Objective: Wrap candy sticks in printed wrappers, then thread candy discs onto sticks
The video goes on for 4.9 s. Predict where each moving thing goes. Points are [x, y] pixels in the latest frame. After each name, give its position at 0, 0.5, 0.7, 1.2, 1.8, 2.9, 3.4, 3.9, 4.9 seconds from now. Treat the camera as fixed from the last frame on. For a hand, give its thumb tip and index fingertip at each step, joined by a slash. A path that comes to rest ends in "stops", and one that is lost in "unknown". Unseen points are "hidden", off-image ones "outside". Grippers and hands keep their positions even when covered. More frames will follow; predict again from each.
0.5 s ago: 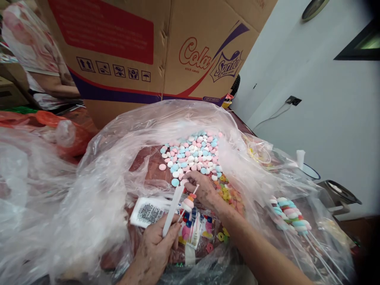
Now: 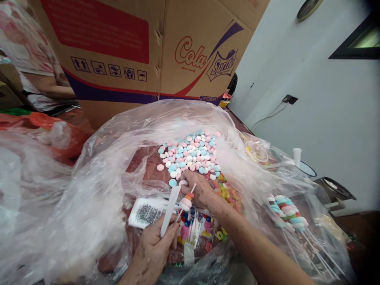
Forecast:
bundle of white plastic sticks: [170, 211] [170, 210] [169, 210] [173, 210] [176, 210] hidden [168, 209] [168, 210] [179, 213]
orange gummy ring: [189, 197] [189, 196] [188, 197] [190, 196] [192, 197] hidden [185, 201] [186, 200] [193, 205]
pair of white and pink candy discs: hidden hidden [199, 179] [202, 178] [201, 183] [188, 195] [188, 194] [189, 194] [196, 199]
right hand: [186, 186]/[183, 184] [205, 176]/[204, 178] [202, 181]/[199, 183] [200, 178]/[200, 179] [201, 184]/[200, 180] [190, 204]/[178, 195] [216, 191]/[213, 193] [213, 195]/[211, 196] [205, 190]/[200, 191]

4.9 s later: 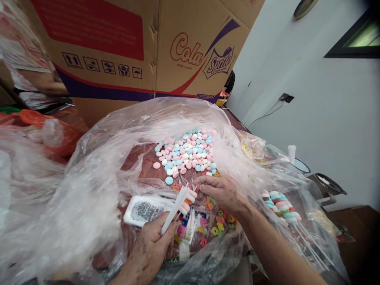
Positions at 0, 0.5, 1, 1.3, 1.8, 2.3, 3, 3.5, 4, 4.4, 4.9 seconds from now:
bundle of white plastic sticks: [175, 210] [175, 209] [171, 208] [171, 208] [171, 209] [170, 208] [167, 206] stops
white candy skewer stick: [186, 203] [186, 203] [183, 202] stops
pair of white and pink candy discs: [191, 196] [191, 195] [188, 193] [188, 194] [188, 194] [189, 194] [182, 196] [183, 195] stops
red gummy ring: [198, 186] [196, 186] [194, 185] [193, 185] [193, 187] [193, 187] [184, 191] [186, 189] stops
pair of blue and pink candy discs: hidden hidden hidden hidden hidden hidden hidden hidden [196, 170] [195, 169] [186, 176]
left hand: [178, 220]/[183, 222] [178, 220]/[183, 218] [174, 219]/[180, 220] [175, 219]/[180, 220] [175, 219]/[180, 220] [174, 219]/[179, 220] [173, 217]/[176, 219] [174, 218]/[175, 219] [175, 218]/[175, 228] [174, 218]/[176, 222] [174, 219]/[176, 225]
right hand: [199, 186]/[195, 187] [196, 186]/[192, 183] [199, 184]/[192, 185] [199, 183]/[192, 182] [197, 186]/[190, 182] [199, 187]/[191, 183] [191, 198]/[180, 190] [201, 169]/[194, 166] [195, 172]/[188, 168] [196, 173]/[191, 173] [190, 179]/[185, 178]

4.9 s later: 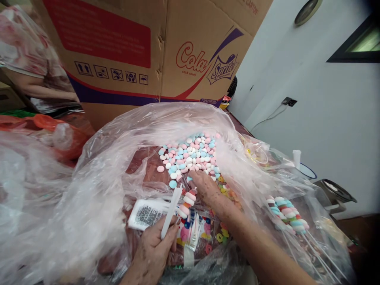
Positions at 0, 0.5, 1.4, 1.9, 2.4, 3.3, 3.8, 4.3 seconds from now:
bundle of white plastic sticks: [171, 213] [172, 212] [172, 210] [164, 209] [166, 211] [170, 213] [174, 212] [156, 209]
white candy skewer stick: [185, 208] [185, 208] [185, 207] [178, 207] [253, 202] [284, 208] stops
white candy skewer stick: hidden hidden hidden hidden hidden hidden [185, 202] [176, 199]
pair of white and pink candy discs: [189, 199] [189, 199] [189, 198] [183, 200] [258, 194] hidden hidden hidden
red gummy ring: [192, 192] [192, 193] [191, 193] [184, 195] hidden hidden hidden hidden
pair of blue and pink candy discs: [190, 180] [200, 179] [194, 189] [185, 191] [260, 182] [281, 201] stops
right hand: [193, 183]/[189, 182] [198, 179]/[199, 177] [197, 191]/[189, 184] [191, 195]/[182, 187] [259, 193]/[253, 175] [226, 201]/[220, 202] unknown

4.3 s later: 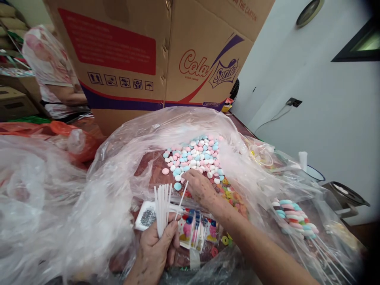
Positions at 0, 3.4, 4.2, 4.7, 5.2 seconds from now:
bundle of white plastic sticks: [162, 210] [179, 209] [171, 208] [166, 208] [170, 206]
white candy skewer stick: [181, 201] [190, 206] [185, 208] [180, 209] [185, 212]
pair of blue and pink candy discs: hidden [203, 183] [193, 190] [182, 205] [186, 209]
left hand: [177, 220]/[178, 220] [185, 222]/[186, 229] unknown
right hand: [190, 183]/[183, 183] [203, 181]/[202, 180] [197, 193]/[190, 186] [220, 182]/[214, 181] [222, 188]/[218, 189]

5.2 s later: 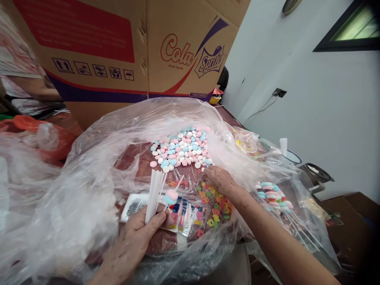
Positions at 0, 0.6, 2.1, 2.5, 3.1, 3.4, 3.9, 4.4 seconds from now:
bundle of white plastic sticks: [154, 196] [92, 198] hidden [158, 214] [166, 205] [164, 207] [154, 212] [143, 206]
white candy skewer stick: [170, 200] [132, 196] hidden [176, 213] [177, 206] [174, 211] [168, 214] [160, 207]
pair of blue and pink candy discs: [171, 197] [132, 190] hidden [176, 211] [178, 204] [175, 209] [169, 212] [161, 205]
orange gummy ring: hidden hidden hidden hidden [189, 184] [177, 202] [174, 203] [165, 195]
left hand: [169, 211]/[169, 217] [136, 215]/[135, 217] unknown
right hand: [209, 176]/[206, 177] [209, 176]/[204, 175] [207, 179]/[204, 182] [208, 172]/[204, 169] [193, 185]/[190, 181] [180, 206]/[174, 203] [182, 199]/[172, 193] [192, 169]/[191, 165]

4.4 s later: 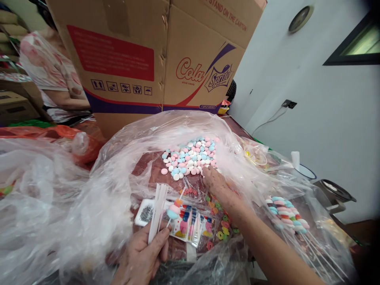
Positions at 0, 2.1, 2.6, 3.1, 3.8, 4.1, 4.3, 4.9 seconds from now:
bundle of white plastic sticks: [157, 211] [159, 212] [161, 212] [163, 210] [170, 213] [171, 213] [170, 213] [164, 211]
pair of white and pink candy discs: hidden [197, 181] [197, 182] [196, 181] [191, 187] [191, 188] [189, 191] [186, 197]
left hand: [173, 224]/[170, 232] [172, 224]/[170, 232] [174, 224]/[172, 233] [175, 223]/[173, 233] [172, 225]/[172, 239] [172, 225]/[174, 236] [175, 224]/[174, 235] [174, 224]/[167, 245]

